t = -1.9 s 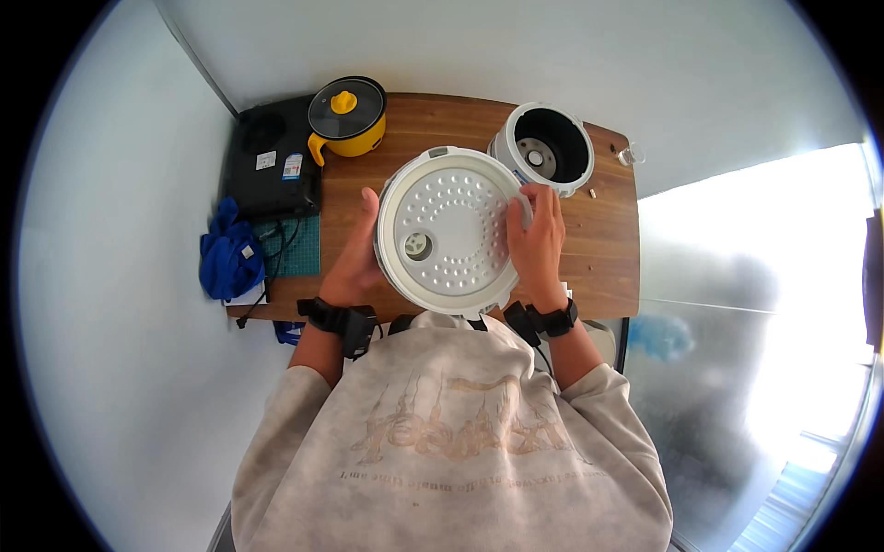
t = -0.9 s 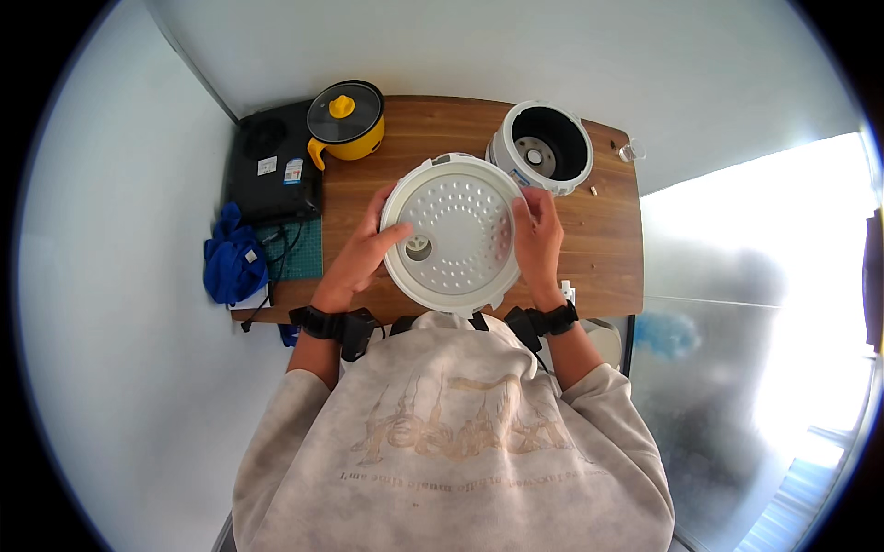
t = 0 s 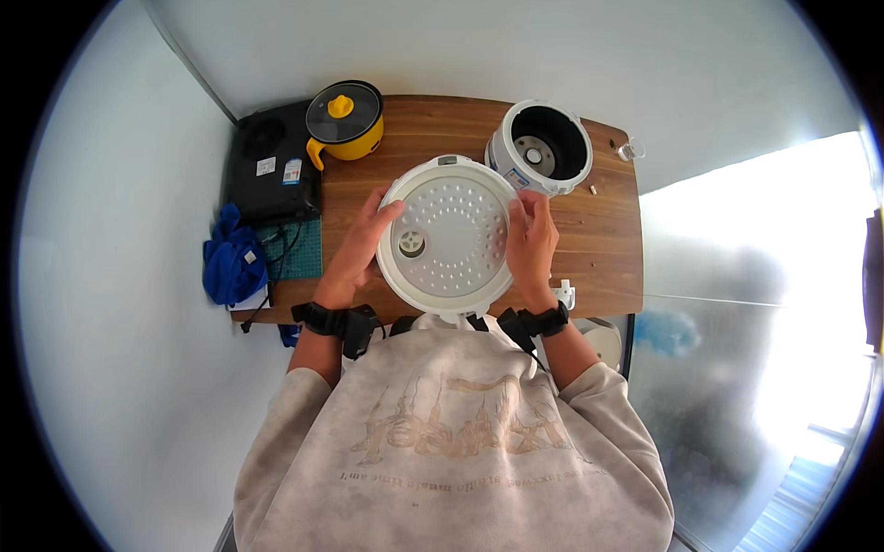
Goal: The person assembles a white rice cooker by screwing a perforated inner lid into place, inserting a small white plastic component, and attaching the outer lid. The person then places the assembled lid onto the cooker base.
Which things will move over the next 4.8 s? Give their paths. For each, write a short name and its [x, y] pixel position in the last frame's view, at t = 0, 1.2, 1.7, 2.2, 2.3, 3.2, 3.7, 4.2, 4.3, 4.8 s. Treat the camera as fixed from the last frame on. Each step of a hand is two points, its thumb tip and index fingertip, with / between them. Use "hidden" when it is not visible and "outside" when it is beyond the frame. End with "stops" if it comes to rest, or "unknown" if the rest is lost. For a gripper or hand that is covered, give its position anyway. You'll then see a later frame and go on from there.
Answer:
white rice cooker lid: [449, 237] [454, 234] [449, 232] [448, 232] [445, 231] [452, 206] [440, 188] [437, 178] stops
left hand: [399, 201]/[404, 190] [399, 196]/[409, 192] [391, 196]/[399, 185] [390, 192]/[397, 188] [389, 190]/[396, 187] [411, 219]/[406, 198] [396, 208]/[397, 193] [411, 218]/[400, 188] stops
right hand: [517, 203]/[520, 197] [521, 200]/[525, 197] [514, 199]/[513, 187] [514, 203]/[514, 188] [514, 200]/[513, 187] [519, 194]/[509, 203] [483, 220]/[485, 195] [474, 214]/[466, 197] [472, 217]/[463, 198] [466, 223]/[467, 196]

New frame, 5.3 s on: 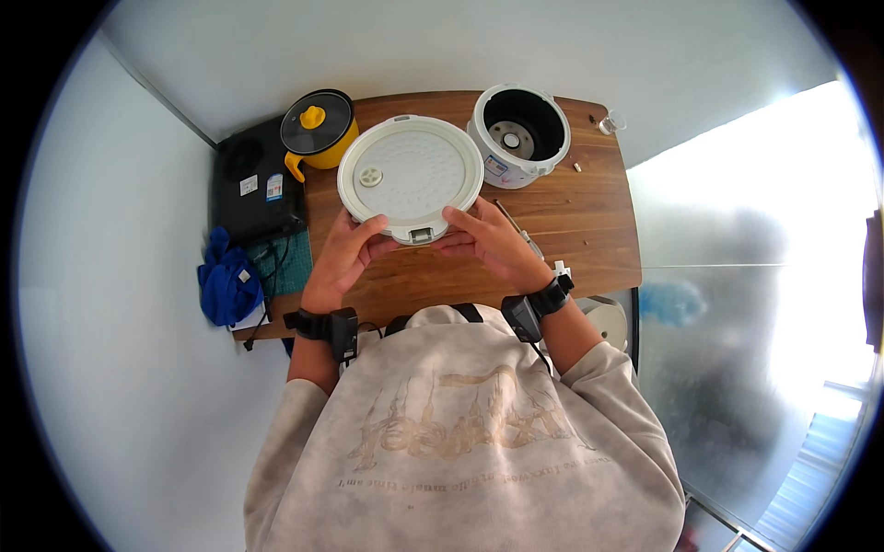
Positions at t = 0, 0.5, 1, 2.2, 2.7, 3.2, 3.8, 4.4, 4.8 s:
white rice cooker lid: [410, 177] [411, 174] [415, 171] [432, 225] [431, 224] [424, 187] [445, 200] [520, 131] [528, 112]
left hand: [382, 216]/[378, 195] [393, 227]/[379, 193] [374, 211]/[379, 192] [423, 244]/[424, 205] [420, 233]/[418, 199] [355, 159]/[364, 153] [390, 169]/[394, 152] [391, 187]/[404, 182] [375, 193]/[387, 191]
right hand: [448, 205]/[440, 200] [439, 224]/[435, 206] [448, 219]/[449, 197] [445, 238]/[446, 202] [444, 243]/[449, 193] [449, 238]/[468, 192] [471, 196]/[468, 184] [540, 132]/[551, 124] [530, 108]/[552, 103]

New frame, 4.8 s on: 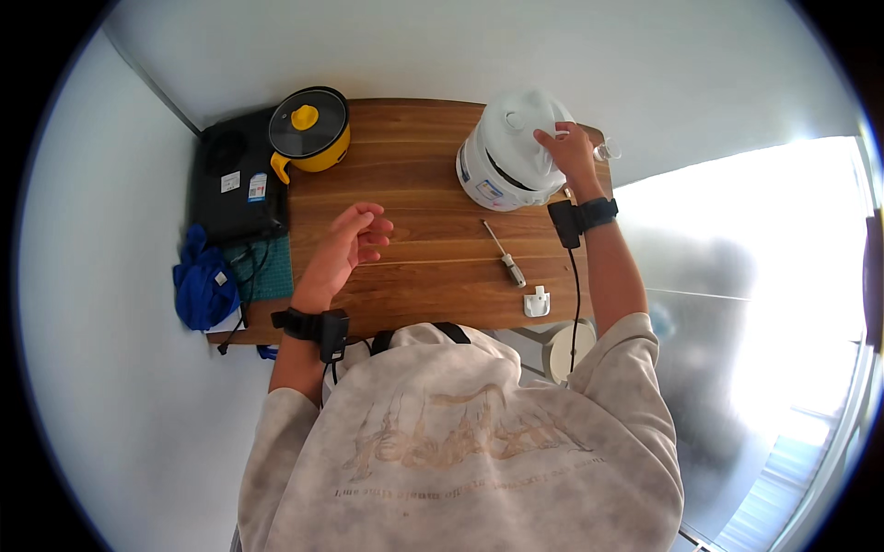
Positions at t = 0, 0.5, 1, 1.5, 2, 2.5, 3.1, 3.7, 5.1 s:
white rice cooker lid: [530, 138] [525, 141] [527, 144] [521, 141] [523, 144] [523, 144] [522, 139] [521, 143] [377, 185]
white rice cooker base: [508, 166] [508, 166] [508, 166] [508, 166] [508, 166] [508, 166] [510, 170] [512, 171] [395, 210]
small white plastic hinge cover: [537, 302] [537, 302] [537, 302] [537, 302] [537, 302] [537, 302] [555, 288] [544, 221] hidden
left hand: [368, 213]/[380, 211] [361, 218]/[374, 216] [366, 221]/[377, 220] [364, 223]/[375, 222] [384, 231]/[393, 232] [465, 212]/[466, 214] [509, 169]/[542, 173] [514, 190]/[545, 183] [325, 190]/[316, 180]
right hand: [533, 134]/[554, 130] [531, 143]/[551, 138] [538, 146]/[556, 140] [531, 144]/[549, 137] [572, 239]/[577, 234] [534, 307]/[556, 289] [525, 299]/[546, 277] [505, 231]/[534, 207] [467, 169]/[463, 158]

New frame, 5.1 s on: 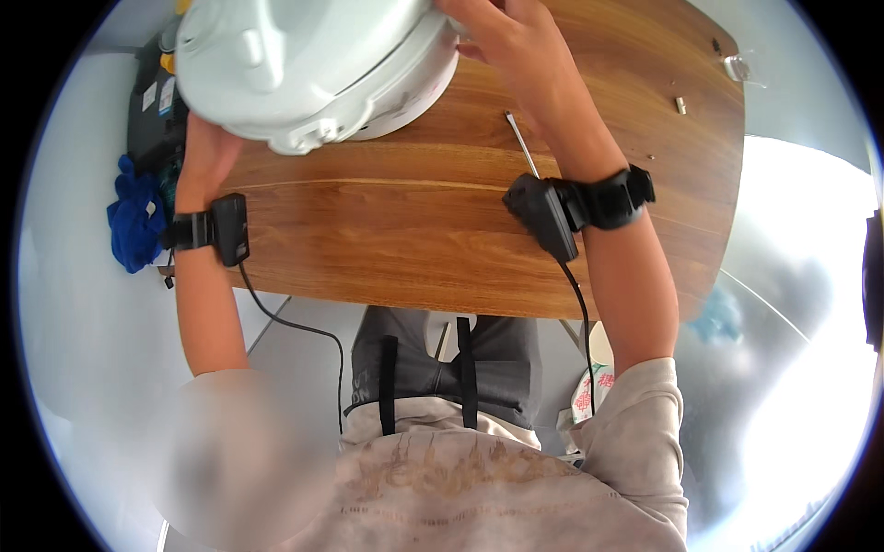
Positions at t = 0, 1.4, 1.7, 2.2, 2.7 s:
white rice cooker lid: [297, 48] [352, 22] [348, 22] outside [307, 18]
white rice cooker base: [345, 86] [385, 89] [381, 92] [392, 83] [375, 120]
small white plastic hinge cover: hidden [554, 10] [506, 3] [555, 18] [440, 281]
left hand: [213, 77]/[221, 62] [247, 77]/[257, 65] [255, 76]/[278, 57] [227, 84]/[278, 53] [180, 139]/[130, 58]
right hand: outside [524, 9]/outside [484, 11]/[477, 6] [530, 15]/outside [393, 254]/[536, 152]

